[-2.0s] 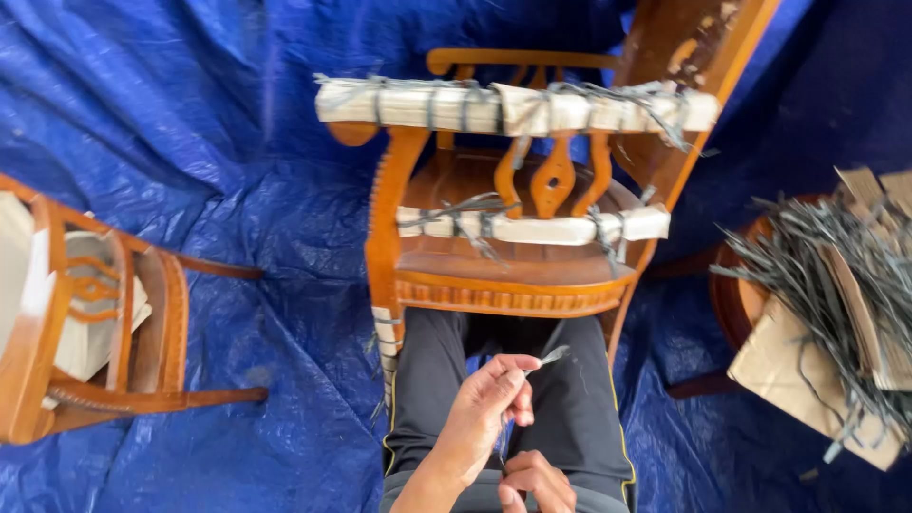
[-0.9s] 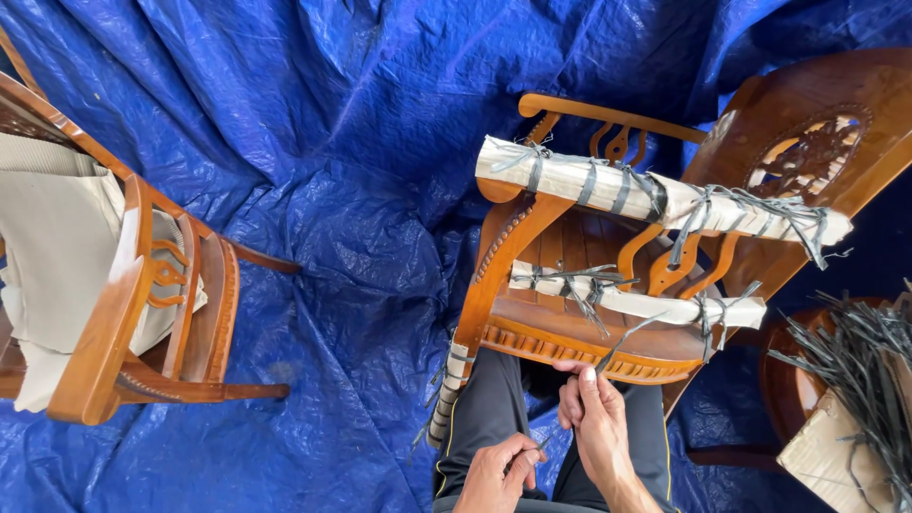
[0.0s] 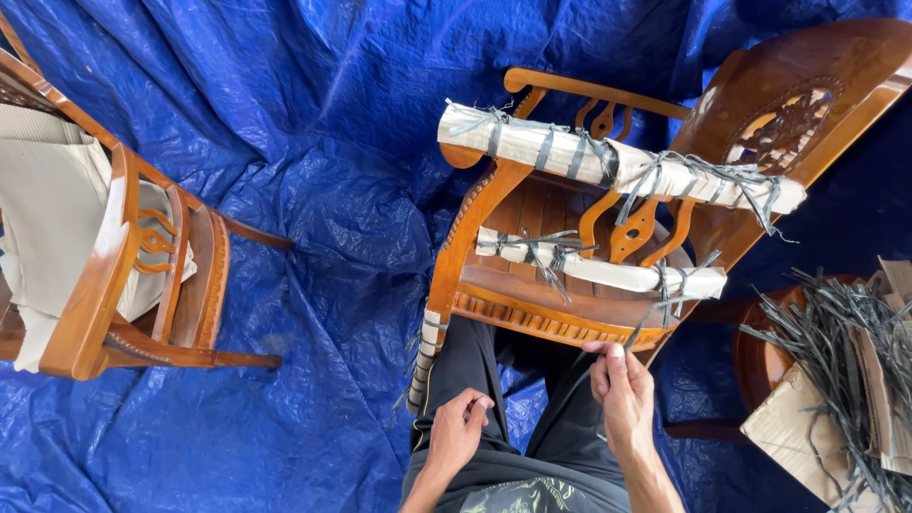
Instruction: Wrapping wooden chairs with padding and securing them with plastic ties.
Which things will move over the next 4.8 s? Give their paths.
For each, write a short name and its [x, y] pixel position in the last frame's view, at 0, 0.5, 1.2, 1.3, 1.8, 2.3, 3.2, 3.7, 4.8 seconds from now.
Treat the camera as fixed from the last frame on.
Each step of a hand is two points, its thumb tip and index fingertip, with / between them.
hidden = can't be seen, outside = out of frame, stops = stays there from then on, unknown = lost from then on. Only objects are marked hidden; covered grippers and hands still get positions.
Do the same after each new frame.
gray plastic tie: [604, 359] [532, 380] [514, 389] [514, 389] [519, 388] [530, 369] [696, 299] [682, 310] [695, 301]
small dark cutter: hidden hidden hidden hidden [554, 406] [594, 395] hidden hidden hidden
left hand: [483, 400]/[489, 405] [534, 383]/[531, 376] [495, 366]/[506, 369] [502, 369]/[512, 375] [506, 373]/[514, 378] [488, 352]/[496, 354] [700, 284]/[725, 266] [689, 288]/[682, 265] [701, 262]/[698, 255]
right hand: [617, 346]/[587, 348] [526, 399]/[522, 399] [527, 395]/[531, 396] [522, 398]/[528, 393] [529, 395]/[532, 392] [569, 379]/[569, 381] [694, 303]/[687, 304] [693, 289]/[687, 294] [709, 305]/[693, 310]

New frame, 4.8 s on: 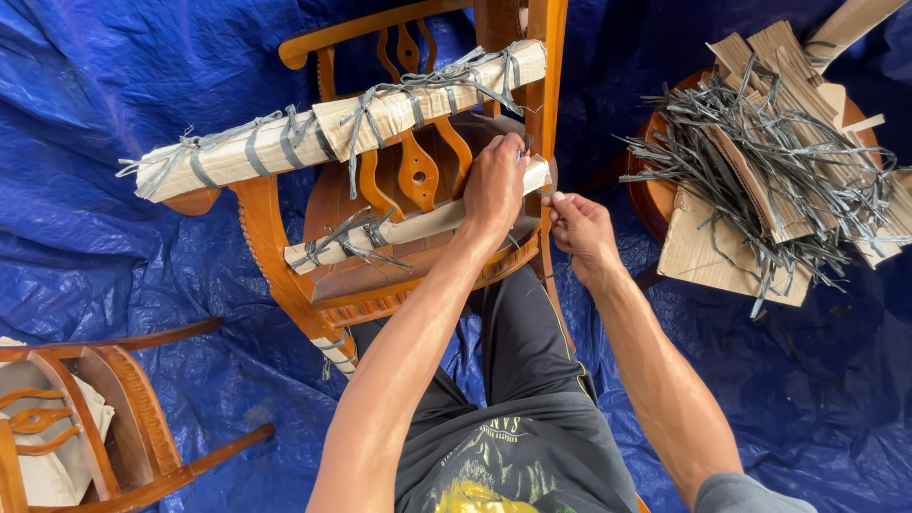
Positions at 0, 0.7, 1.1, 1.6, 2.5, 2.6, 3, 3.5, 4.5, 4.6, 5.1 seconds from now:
gray plastic tie: [542, 197] [522, 157] [537, 171] [524, 181] [529, 173] [529, 172] [531, 192] [545, 184] [534, 201] [534, 200] [541, 158]
left hand: [525, 158]/[520, 152] [504, 182]/[515, 175] [500, 169]/[510, 153] [512, 169]/[501, 155] [521, 150]/[511, 156] [517, 143]/[509, 150] [510, 124]/[506, 143] [537, 152]/[530, 156] [535, 142]/[529, 143] [535, 144]/[531, 145] [524, 162]/[536, 157]
right hand: [556, 193]/[546, 205] [511, 114]/[507, 120] [578, 146]/[563, 150] [510, 206]/[508, 184] [537, 180]/[528, 194] [535, 182]/[528, 195] [546, 210]/[548, 216] [572, 190]/[575, 198] [556, 227]/[558, 229] [555, 227]/[558, 227] [553, 142]/[557, 146]

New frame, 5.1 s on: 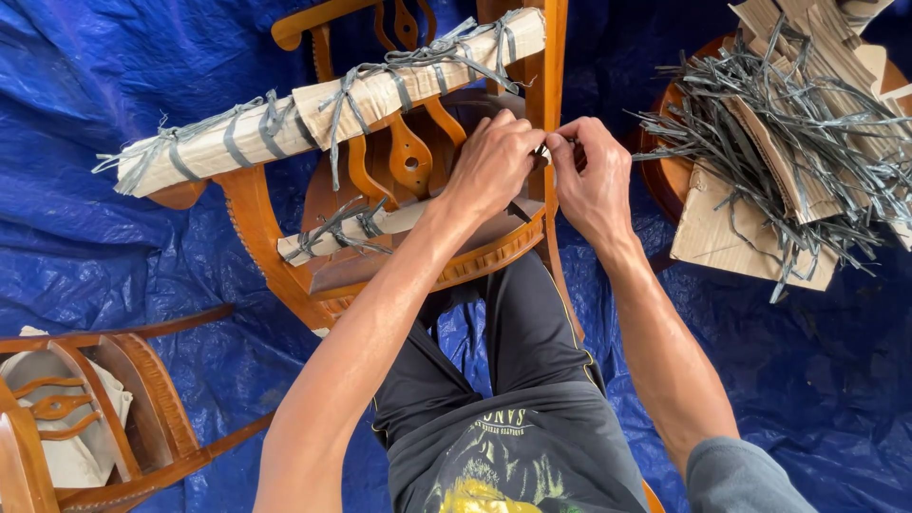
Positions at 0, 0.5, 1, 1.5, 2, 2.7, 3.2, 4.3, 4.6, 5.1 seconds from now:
gray plastic tie: [542, 151] [535, 150] [539, 146] [542, 143] [531, 144] [535, 150] [535, 149] [527, 163] [524, 158] [522, 156]
left hand: [524, 155]/[537, 149] [536, 135]/[535, 131] [542, 131]/[538, 121] [525, 141]/[542, 131] [513, 132]/[526, 134] [514, 153]/[542, 145] [509, 150]/[518, 148] [525, 126]/[524, 125] [525, 126]/[524, 124] [518, 110]/[519, 113]
right hand: [553, 134]/[558, 139] [537, 154]/[539, 153] [525, 157]/[519, 154] [542, 146]/[540, 163] [539, 145]/[544, 159] [534, 150]/[545, 148] [532, 153]/[545, 156] [540, 177]/[538, 168] [530, 178]/[532, 162] [535, 182]/[530, 169]

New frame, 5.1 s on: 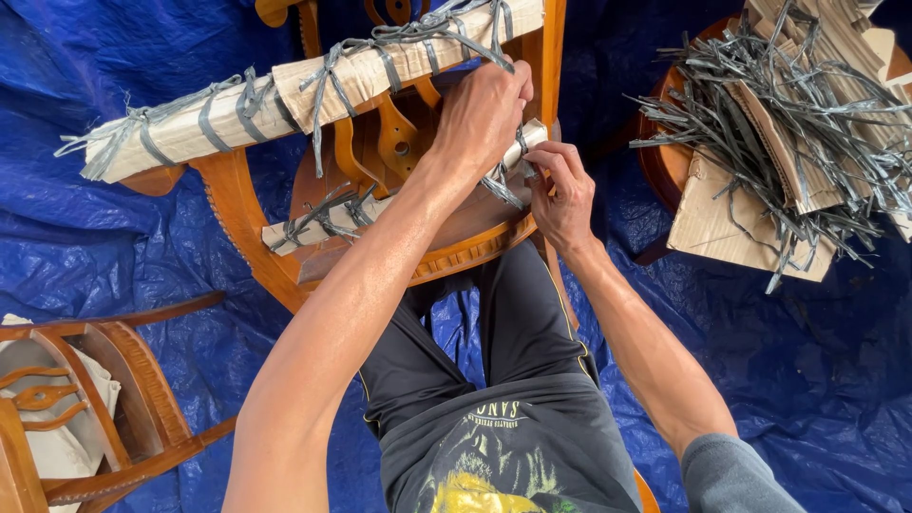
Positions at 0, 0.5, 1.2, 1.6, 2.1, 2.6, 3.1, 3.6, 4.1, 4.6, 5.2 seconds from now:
gray plastic tie: [522, 143] [535, 141] [542, 120] [547, 123] [546, 128] [540, 134] [530, 137] [531, 132] [529, 127] [529, 124] [538, 179]
left hand: [519, 93]/[519, 96] [519, 124]/[519, 116] [539, 124]/[540, 110] [530, 136]/[529, 123] [520, 126]/[521, 124] [517, 128]/[517, 122] [516, 127]/[514, 125] [517, 127]/[517, 122] [515, 129]/[509, 127] [516, 127]/[511, 135] [512, 168]/[518, 142]
right hand: [535, 170]/[530, 156] [548, 134]/[544, 139] [534, 137]/[530, 140] [536, 127]/[524, 143] [542, 125]/[536, 125] [537, 134]/[543, 141] [530, 143]/[527, 144] [533, 144]/[540, 132] [531, 142]/[537, 126] [528, 131]/[528, 131] [570, 165]/[569, 166]

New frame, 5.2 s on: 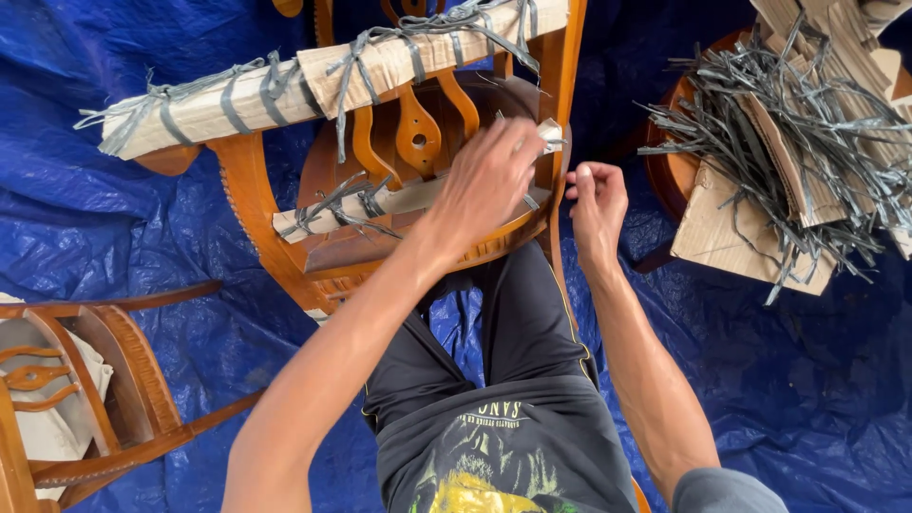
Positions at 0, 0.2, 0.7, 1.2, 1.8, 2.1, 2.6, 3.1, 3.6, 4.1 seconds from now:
wooden armchair with cardboard-wrapped armrest: [419, 137] [419, 137] [415, 163] [420, 180] [422, 217] [418, 225] [417, 220] [419, 217] stops
small dark cutter: hidden hidden [350, 146] [357, 172] [367, 247] [367, 276] [368, 278] stops
left hand: [528, 167]/[535, 142] [474, 279]/[476, 265] [406, 374]/[406, 364] [406, 376]/[405, 369] [410, 377]/[409, 368] [411, 378]/[411, 369] [417, 372]/[416, 366] [412, 372]/[412, 367] [403, 368]/[402, 360] [405, 366]/[405, 359]
right hand: [582, 167]/[581, 169] [594, 156]/[593, 157] [297, 87]/[346, 69] [302, 115]/[348, 99] [321, 199]/[356, 171] [325, 231]/[354, 198] [327, 231]/[354, 197] [330, 234]/[356, 198] [334, 232]/[358, 194] [336, 233]/[361, 193]

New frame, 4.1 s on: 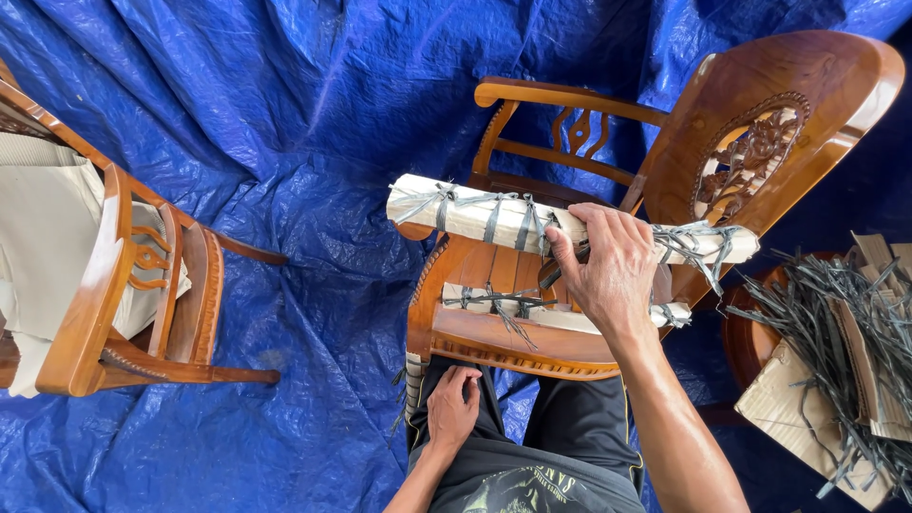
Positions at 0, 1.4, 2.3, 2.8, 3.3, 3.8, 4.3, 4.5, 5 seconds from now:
wooden armchair with cardboard-wrapped armrest: [587, 251] [586, 252] [584, 249] [584, 250] [582, 246] [572, 248] [569, 250] [570, 250] [578, 261]
left hand: [471, 381]/[474, 374] [473, 381]/[475, 376] [475, 376]/[476, 370] [475, 376]/[478, 371] [475, 377]/[477, 372] outside unknown
right hand: [548, 229]/[574, 212] [551, 229]/[575, 212] [548, 226]/[573, 209] [549, 227]/[573, 210] [549, 227]/[575, 214] [563, 229]/[568, 225] [568, 234]/[567, 228] [570, 234]/[570, 229] [558, 233]/[568, 230]

